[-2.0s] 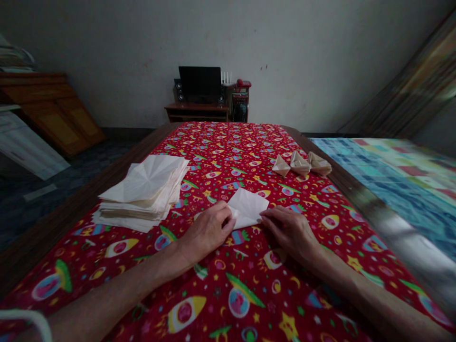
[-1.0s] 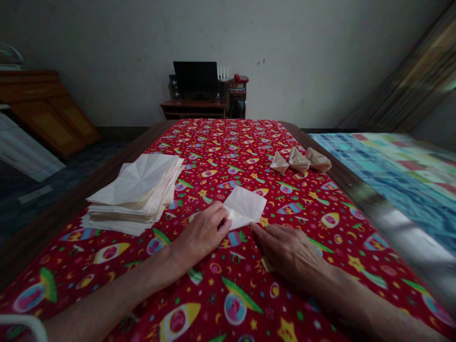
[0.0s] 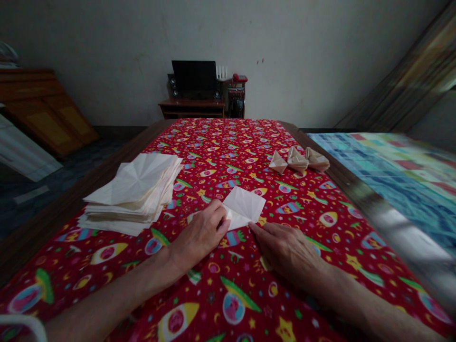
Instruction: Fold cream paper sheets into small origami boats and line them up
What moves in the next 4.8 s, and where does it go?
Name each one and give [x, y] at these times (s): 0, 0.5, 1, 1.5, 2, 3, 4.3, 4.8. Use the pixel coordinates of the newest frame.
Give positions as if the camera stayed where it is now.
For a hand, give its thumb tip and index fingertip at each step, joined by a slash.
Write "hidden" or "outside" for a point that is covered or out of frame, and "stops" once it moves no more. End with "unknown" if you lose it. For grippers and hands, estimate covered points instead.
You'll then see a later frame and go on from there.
partly folded cream paper sheet: [240, 208] [241, 207] [240, 208] [239, 206] [238, 207] [239, 210] [239, 216] [236, 216]
left hand: [227, 219]/[226, 222] [233, 229]/[245, 223] [233, 235]/[250, 225] [228, 237]/[250, 226] [217, 241]/[242, 228] [226, 235]/[234, 228] [222, 232]/[238, 224] [217, 238]/[237, 227]
right hand: [262, 242]/[250, 230] [263, 242]/[251, 234] [263, 241]/[252, 233] [264, 238]/[257, 232] [261, 238]/[254, 230] [257, 210]/[256, 203] [253, 249]/[243, 243] [249, 234]/[249, 241]

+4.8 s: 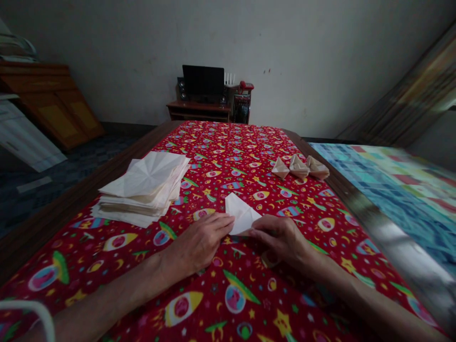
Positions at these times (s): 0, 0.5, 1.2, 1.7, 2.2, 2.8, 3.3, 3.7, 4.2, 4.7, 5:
partly folded cream paper sheet: [240, 216] [238, 214] [238, 215] [238, 215] [238, 216] [239, 216] [239, 216] [244, 210] [249, 212] stops
left hand: [222, 235]/[241, 225] [221, 235]/[240, 222] [217, 246]/[237, 231] [219, 242]/[236, 235] [215, 218]/[233, 221] [236, 211]/[245, 204] [237, 210]/[247, 203] [232, 224]/[234, 229] [242, 234]/[244, 235] [243, 217]/[240, 221] [242, 215]/[236, 220]
right hand: [252, 232]/[251, 239] [248, 219]/[254, 227] [248, 220]/[256, 228] [248, 220]/[256, 228] [248, 221]/[254, 228] [248, 221]/[253, 227] [249, 221]/[252, 227] [268, 210]/[261, 212] [263, 238]/[256, 237] [256, 230]/[258, 234] [256, 227]/[260, 234]

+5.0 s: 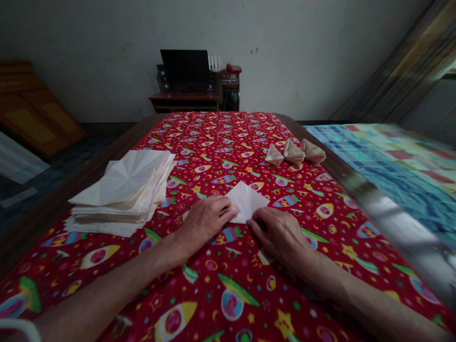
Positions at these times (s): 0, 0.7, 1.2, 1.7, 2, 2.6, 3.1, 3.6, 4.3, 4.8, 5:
partly folded cream paper sheet: [244, 203] [243, 205] [243, 204] [244, 204] [244, 204] [244, 204] [242, 203] [239, 205] [240, 205] [238, 211] [235, 210]
left hand: [235, 211]/[229, 216] [233, 211]/[226, 216] [234, 212]/[226, 216] [234, 212]/[226, 216] [233, 212]/[226, 216] [236, 222]/[240, 221] [230, 240]/[245, 222] [210, 239]/[221, 224] [222, 226]/[237, 219] [220, 228]/[236, 222] [218, 235]/[236, 226]
right hand: [251, 222]/[256, 228] [262, 252]/[245, 235] [264, 248]/[247, 228] [265, 248]/[249, 227] [265, 248]/[250, 227] [262, 247]/[251, 232] [263, 245]/[249, 231] [263, 245]/[251, 232] [270, 205]/[259, 201] [253, 233]/[249, 236] [246, 218]/[250, 223]

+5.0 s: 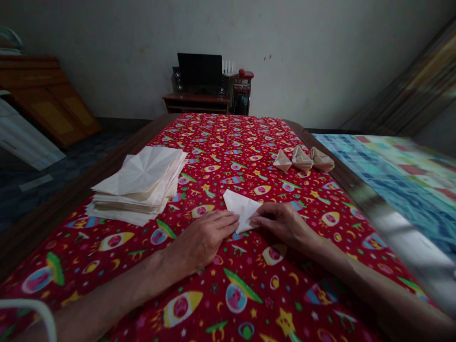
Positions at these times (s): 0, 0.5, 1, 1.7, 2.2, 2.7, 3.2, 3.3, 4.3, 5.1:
left hand: [225, 232]/[243, 225] [223, 231]/[245, 221] [222, 239]/[250, 230] [240, 232]/[236, 233] [238, 230]/[237, 231] [239, 229]/[247, 226] [230, 237]/[250, 225] [229, 239]/[250, 226] [228, 243]/[249, 227] [224, 243]/[248, 229]
right hand: [253, 219]/[256, 224] [249, 214]/[259, 220] [249, 214]/[258, 220] [249, 215]/[260, 221] [249, 214]/[260, 221] [249, 214]/[257, 218] [250, 214]/[256, 216] [249, 214]/[256, 216] [261, 236]/[248, 219] [267, 241]/[257, 229]

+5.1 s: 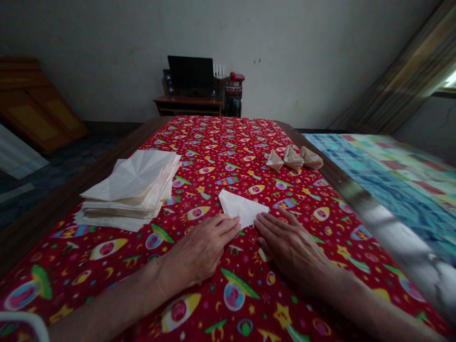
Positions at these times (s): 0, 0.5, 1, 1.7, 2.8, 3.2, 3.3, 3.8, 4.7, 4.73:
left hand: [221, 243]/[244, 229] [226, 214]/[243, 216] [231, 208]/[240, 194] [229, 208]/[238, 191] [235, 206]/[238, 197] [230, 203]/[230, 203] [229, 202]/[228, 203] [228, 210]/[241, 208] [220, 230]/[247, 218] [219, 230]/[246, 217]
right hand: [263, 239]/[253, 228] [252, 228]/[256, 231] [251, 218]/[253, 209] [255, 218]/[259, 211] [257, 214]/[260, 213] [260, 213]/[264, 218] [261, 213]/[262, 218] [261, 223]/[250, 216] [258, 230]/[252, 225] [259, 230]/[252, 224]

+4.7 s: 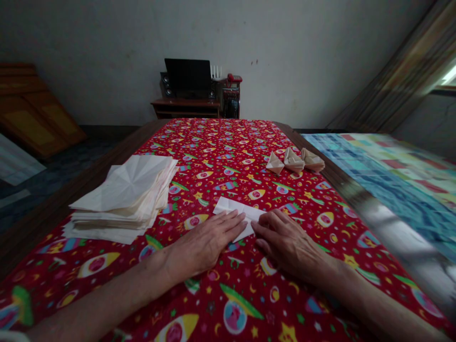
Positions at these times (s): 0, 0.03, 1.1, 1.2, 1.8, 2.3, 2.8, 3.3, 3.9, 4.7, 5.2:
partly folded cream paper sheet: [241, 216] [241, 216] [242, 218] [242, 218] [237, 214] [241, 209] [236, 203] [228, 234] [238, 224] [240, 229] [241, 229]
left hand: [219, 239]/[247, 225] [218, 239]/[246, 225] [215, 235]/[235, 217] [212, 233]/[231, 215] [212, 207]/[218, 202] [214, 210]/[221, 188] [240, 216]/[238, 206] [224, 242]/[216, 245] [225, 213]/[223, 213] [217, 222]/[221, 225] [228, 236]/[244, 226]
right hand: [259, 239]/[252, 233] [260, 239]/[252, 233] [258, 239]/[260, 230] [259, 238]/[261, 229] [251, 239]/[240, 232] [253, 230]/[248, 235] [257, 215]/[255, 218] [263, 209]/[263, 216] [256, 216]/[258, 219] [265, 231]/[257, 228] [265, 237]/[259, 236]

